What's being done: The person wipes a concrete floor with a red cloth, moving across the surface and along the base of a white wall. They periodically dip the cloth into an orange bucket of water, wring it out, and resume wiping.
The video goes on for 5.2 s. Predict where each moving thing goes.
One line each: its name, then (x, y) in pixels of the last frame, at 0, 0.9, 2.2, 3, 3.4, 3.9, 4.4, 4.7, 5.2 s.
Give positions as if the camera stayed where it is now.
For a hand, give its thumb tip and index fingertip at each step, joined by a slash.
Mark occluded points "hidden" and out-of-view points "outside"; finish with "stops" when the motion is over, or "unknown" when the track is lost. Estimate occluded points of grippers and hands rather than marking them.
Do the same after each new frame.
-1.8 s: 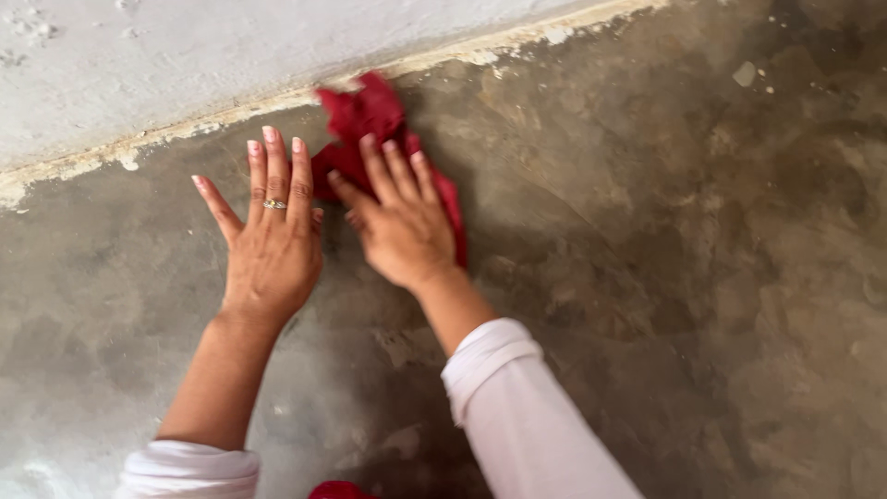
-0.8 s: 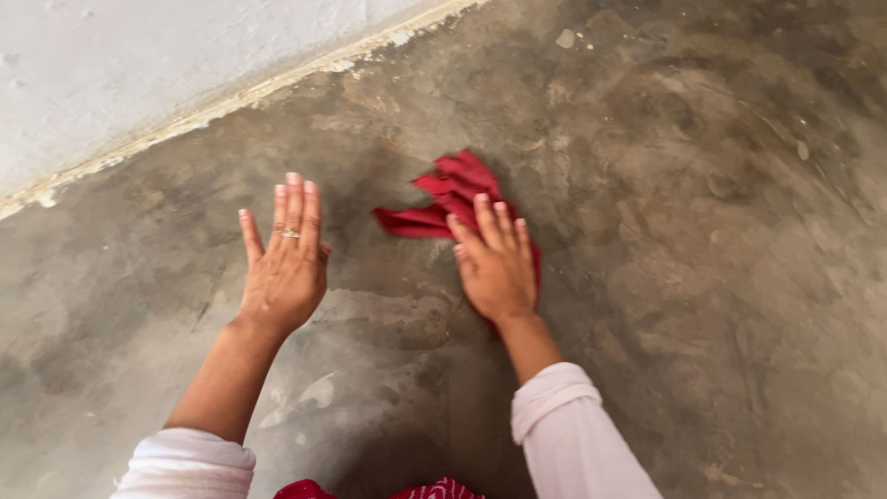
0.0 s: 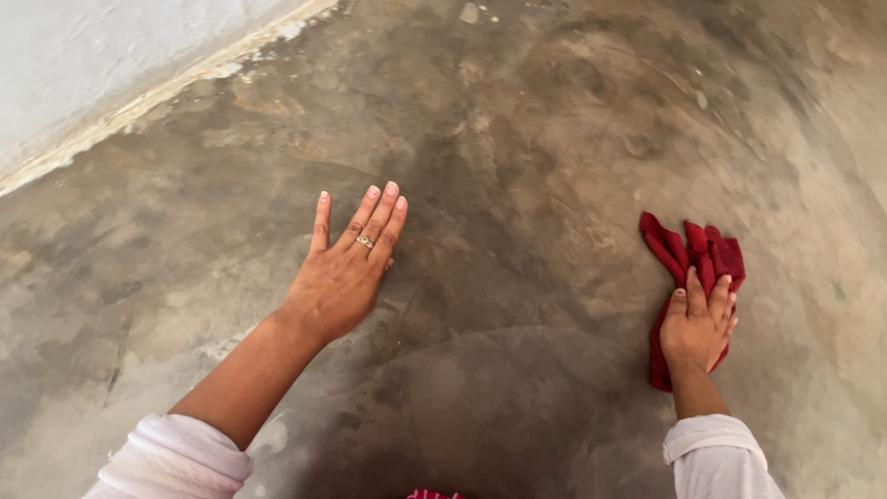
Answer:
red cloth: (696, 277) (555, 286) (872, 393) outside (758, 403) (718, 435) outside outside outside
left hand: (387, 257)/(400, 202) (539, 303)/(597, 266) (750, 409)/(783, 371) (747, 438)/(777, 394) (718, 417)/(748, 371) (779, 473)/(816, 426) outside outside outside
right hand: (679, 292)/(692, 268) (514, 330)/(521, 295) (855, 394)/(874, 380) outside (710, 407)/(738, 383) (674, 461)/(687, 427) outside outside outside

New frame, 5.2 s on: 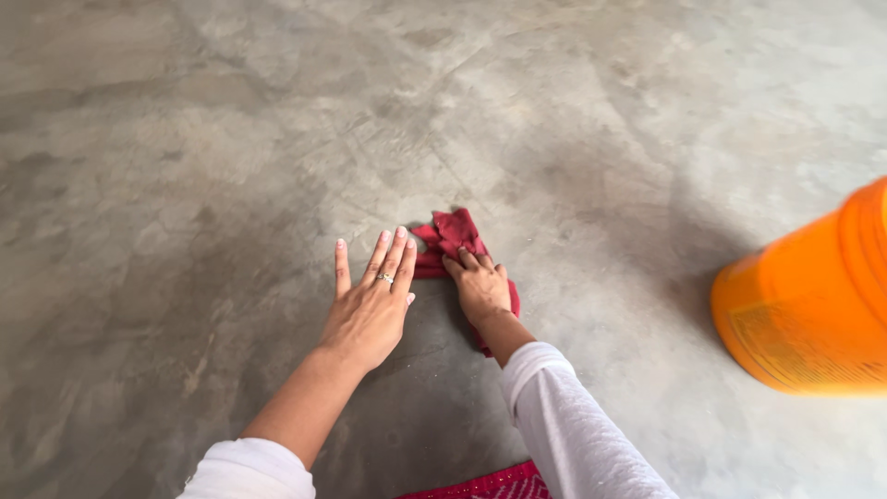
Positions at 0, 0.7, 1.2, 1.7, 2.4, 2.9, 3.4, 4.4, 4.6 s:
red cloth: (464, 256) (604, 220) outside outside outside outside outside outside outside
left hand: (408, 293)/(409, 239) (533, 258)/(541, 183) (804, 263)/(851, 169) outside outside outside outside outside outside
right hand: (462, 277)/(445, 257) (590, 190)/(574, 173) outside outside outside outside outside outside outside

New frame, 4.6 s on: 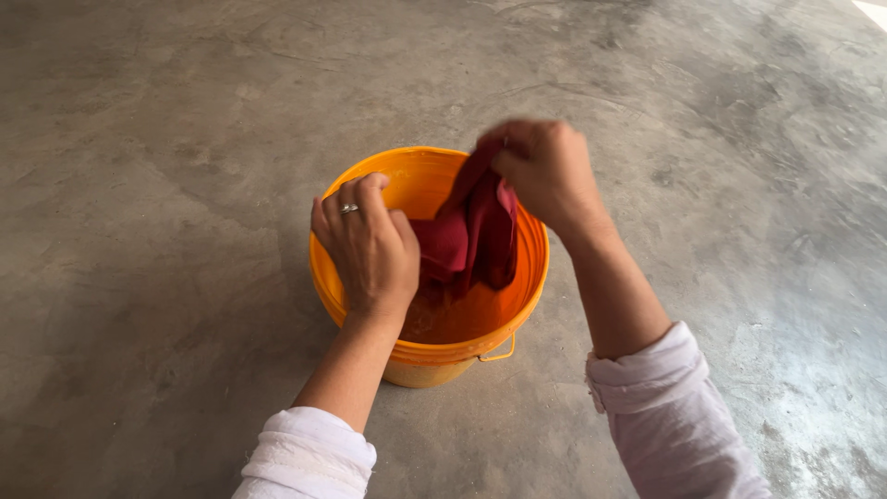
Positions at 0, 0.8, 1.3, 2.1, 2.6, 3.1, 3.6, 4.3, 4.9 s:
red cloth: (468, 233) (452, 263) (431, 226) (445, 266) (458, 262) (474, 142) (459, 268) (453, 170) (420, 213)
left hand: (388, 206)/(382, 177) (421, 263)/(399, 213) (383, 199)/(379, 194) (393, 199)/(390, 198) (415, 249)/(398, 209) (398, 197)/(371, 149) (440, 213)/(409, 167) (438, 223)/(413, 206) (392, 218)/(393, 197)
right hand: (501, 156)/(485, 142) (452, 233)/(442, 221) (484, 177)/(488, 164) (452, 222)/(451, 217) (455, 240)/(451, 232) (502, 77)/(503, 67) (444, 235)/(441, 214) (534, 45)/(537, 47) (421, 272)/(435, 178)

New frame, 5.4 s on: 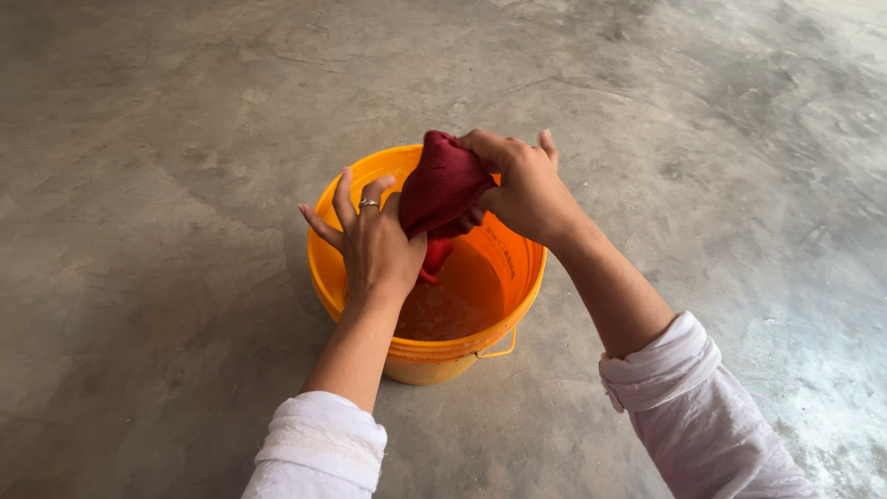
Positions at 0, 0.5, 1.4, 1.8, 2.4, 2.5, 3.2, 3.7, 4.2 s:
red cloth: (443, 194) (437, 215) (456, 224) (445, 221) (434, 235) (437, 234) (440, 223) (446, 193) (434, 212)
left hand: (422, 225)/(400, 199) (425, 228)/(405, 189) (428, 240)/(419, 206) (419, 244)/(413, 213) (414, 255)/(412, 225) (406, 248)/(411, 225) (411, 236)/(403, 195) (447, 216)/(432, 187) (480, 278)/(462, 214)
right hand: (472, 207)/(456, 154) (447, 212)/(431, 172) (474, 239)/(466, 182) (475, 258)/(446, 185) (458, 258)/(457, 203) (456, 263)/(462, 223) (464, 265)/(442, 228) (456, 235)/(455, 182) (466, 279)/(441, 198)

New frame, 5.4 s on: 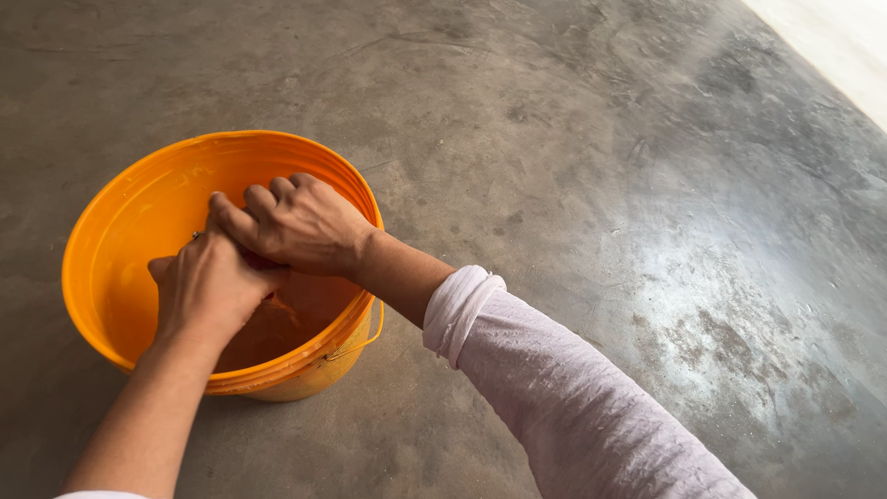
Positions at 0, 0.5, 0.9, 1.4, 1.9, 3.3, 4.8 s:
red cloth: (249, 249) (250, 242) (261, 243) (253, 222) (251, 218) (192, 211) outside
left hand: (285, 271)/(248, 239) (239, 247)/(238, 188) (249, 240)/(260, 181) (232, 233)/(235, 158) (250, 238)/(215, 193) (217, 245)/(141, 158) outside
right hand: (248, 228)/(220, 193) (266, 269)/(271, 232) (288, 268)/(287, 252) (262, 242)/(229, 156) (256, 228)/(198, 160) (226, 233)/(165, 142) outside

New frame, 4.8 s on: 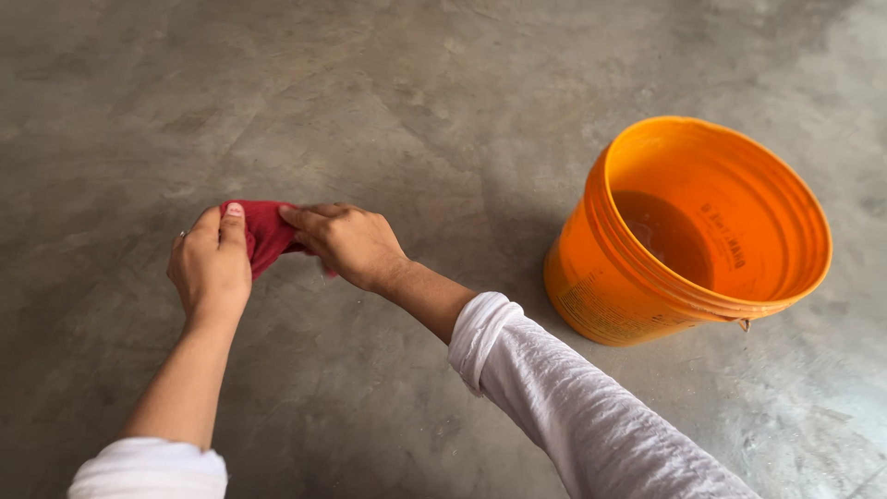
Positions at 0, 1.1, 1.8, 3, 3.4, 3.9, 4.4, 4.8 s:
red cloth: (266, 231) (161, 311) outside outside hidden hidden hidden hidden
left hand: (237, 210)/(235, 220) (129, 278)/(137, 277) outside outside unknown
right hand: (300, 240)/(289, 212) (161, 304)/(163, 276) outside unknown

